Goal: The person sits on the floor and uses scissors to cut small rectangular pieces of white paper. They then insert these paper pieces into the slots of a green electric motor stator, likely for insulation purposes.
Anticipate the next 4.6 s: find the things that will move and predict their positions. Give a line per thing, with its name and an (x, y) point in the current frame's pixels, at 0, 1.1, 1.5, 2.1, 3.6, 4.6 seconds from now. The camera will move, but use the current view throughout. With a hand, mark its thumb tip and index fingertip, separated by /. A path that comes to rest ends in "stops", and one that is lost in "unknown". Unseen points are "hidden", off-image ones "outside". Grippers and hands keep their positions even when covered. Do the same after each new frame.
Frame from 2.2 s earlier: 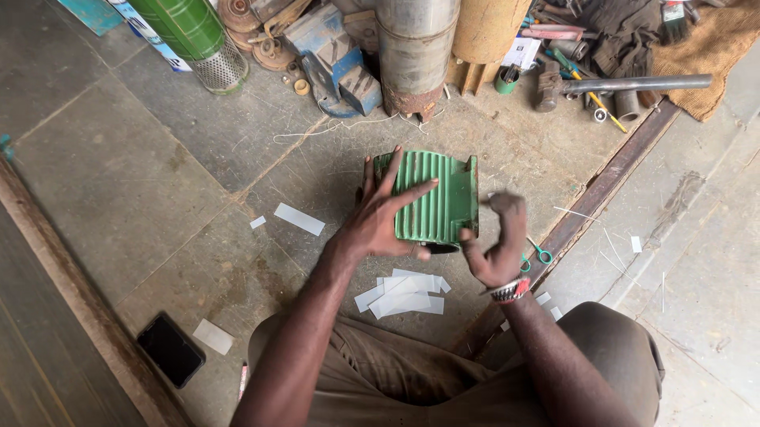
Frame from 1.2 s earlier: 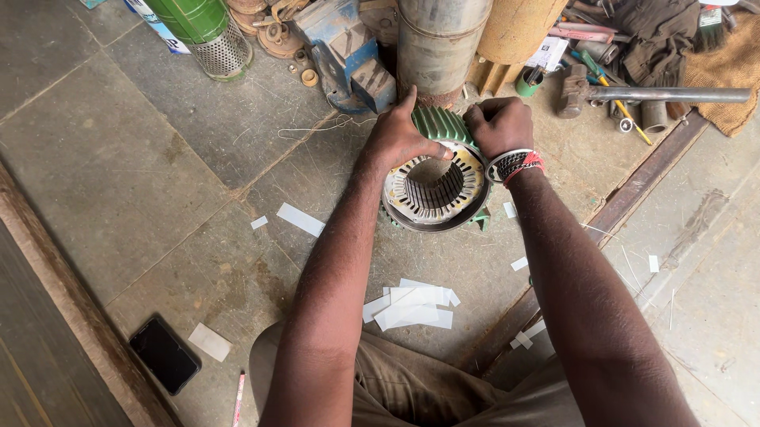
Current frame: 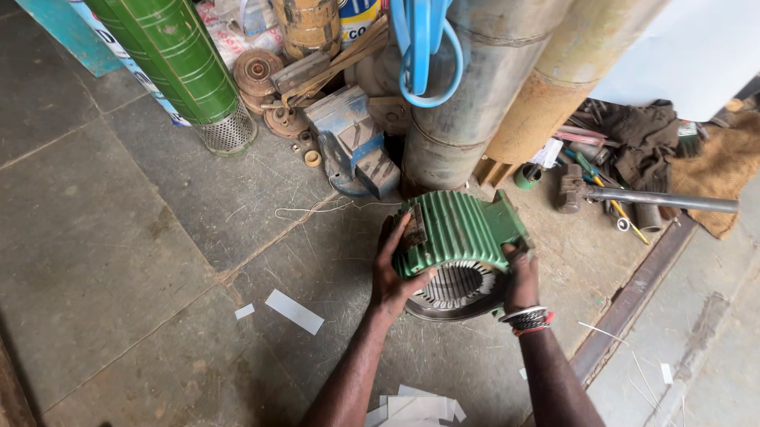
left hand: (432, 273)/(406, 212) (432, 253)/(389, 205) (426, 248)/(408, 211) (426, 249)/(410, 213) (427, 241)/(405, 208) (423, 234)/(410, 207)
right hand: (513, 250)/(506, 242) (514, 212)/(497, 219) (520, 218)/(499, 211) (527, 219)/(498, 211) (525, 217)/(513, 206) (524, 211)/(508, 199)

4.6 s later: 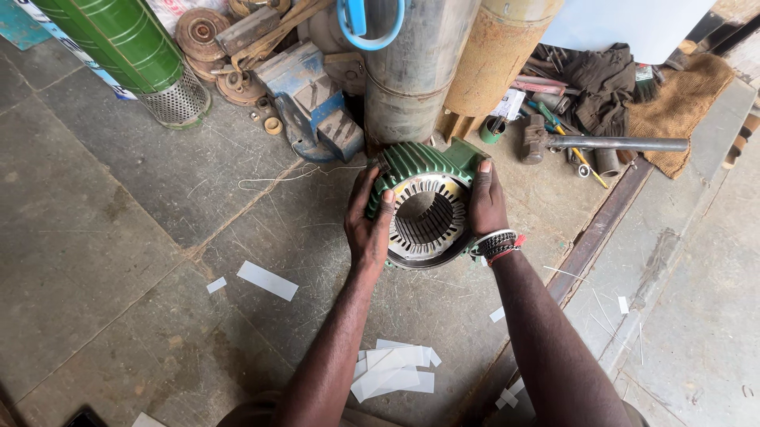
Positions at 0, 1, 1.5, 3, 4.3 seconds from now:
green-handled scissors: hidden hidden (511, 308) (509, 286) (524, 341)
white paper strip: hidden hidden hidden (392, 331) (462, 385)
left hand: (390, 193)/(377, 168) (384, 194)/(359, 168) (356, 185)/(333, 164) (375, 350)/(371, 325) (479, 376)/(483, 356)
right hand: (488, 163)/(475, 154) (488, 166)/(480, 163) (497, 174)/(498, 165) (507, 295)/(518, 289) (500, 386)/(503, 352)

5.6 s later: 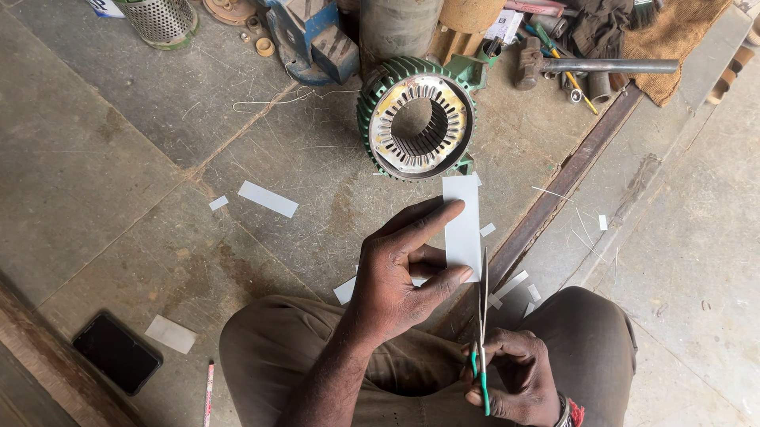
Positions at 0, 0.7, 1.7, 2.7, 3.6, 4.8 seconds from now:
green-handled scissors: (482, 332) (480, 321) (499, 319) (455, 261) (465, 250) (465, 250)
white paper strip: (462, 229) (462, 230) (497, 267) (399, 236) (460, 273) (412, 184)
left hand: (465, 272)/(460, 204) (468, 275)/(464, 206) (498, 316)/(499, 246) (396, 227)/(390, 198) (446, 272)/(449, 266) (408, 215)/(414, 208)
right hand: (469, 395)/(479, 352) (463, 388)/(466, 358) (473, 370)/(482, 347) (472, 273)/(476, 274) (454, 291)/(459, 263) (411, 186)/(420, 188)

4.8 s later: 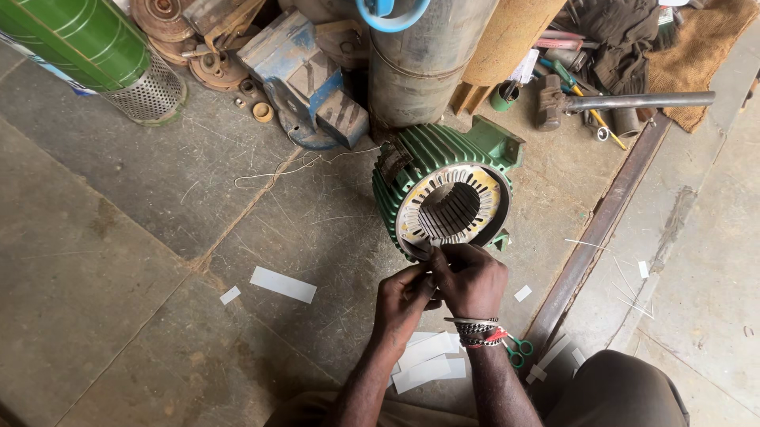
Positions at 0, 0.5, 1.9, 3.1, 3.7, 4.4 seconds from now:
left hand: (433, 280)/(438, 268) (456, 310)/(431, 252) (457, 288)/(443, 259) (425, 299)/(394, 253) (419, 298)/(395, 238) (415, 296)/(390, 242)

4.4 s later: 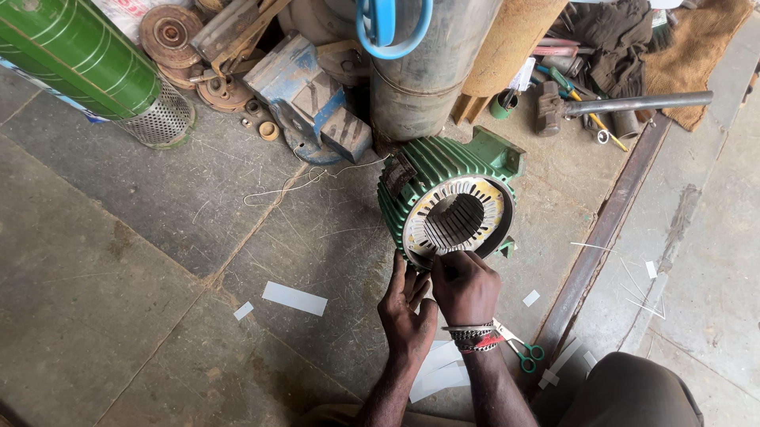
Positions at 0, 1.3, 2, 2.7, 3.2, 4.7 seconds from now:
left hand: (424, 304)/(397, 251) (421, 303)/(390, 252) (422, 303)/(390, 253) (419, 284)/(387, 245) (422, 261)/(373, 231) (413, 278)/(385, 255)
right hand: (438, 259)/(443, 263) (432, 302)/(436, 255) (427, 303)/(434, 254) (447, 306)/(446, 251) (452, 302)/(447, 261) (428, 319)/(425, 268)

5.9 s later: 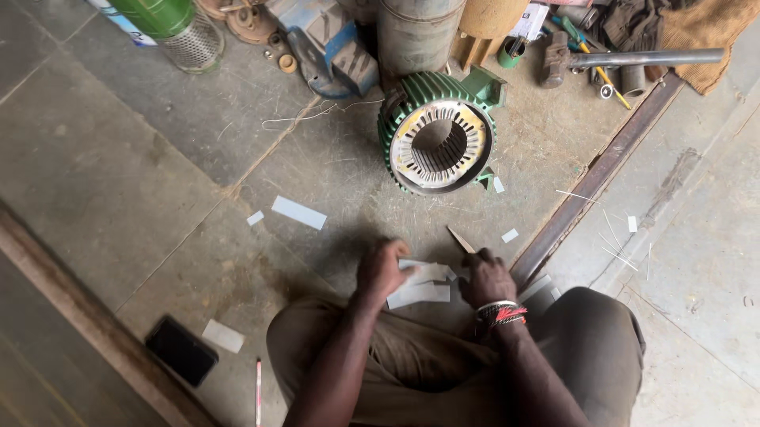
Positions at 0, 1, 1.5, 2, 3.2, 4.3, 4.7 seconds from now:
green-handled scissors: (469, 249) (473, 251) (481, 258) (482, 259) (496, 292) (507, 381) (511, 382)
white paper strip: (420, 272) (430, 301) (447, 296) (449, 287) (421, 287) (481, 290) (489, 294)
left hand: (416, 265)/(404, 248) (410, 299)/(429, 303) (451, 313)/(441, 254) (449, 305)/(431, 252) (420, 269)/(392, 253) (492, 322)/(484, 260) (501, 327)/(493, 264)
right hand: (464, 282)/(464, 264) (498, 261)/(495, 256) (498, 261)/(496, 255) (499, 262)/(497, 255) (488, 322)/(485, 310) outside/(492, 401) outside/(494, 395)

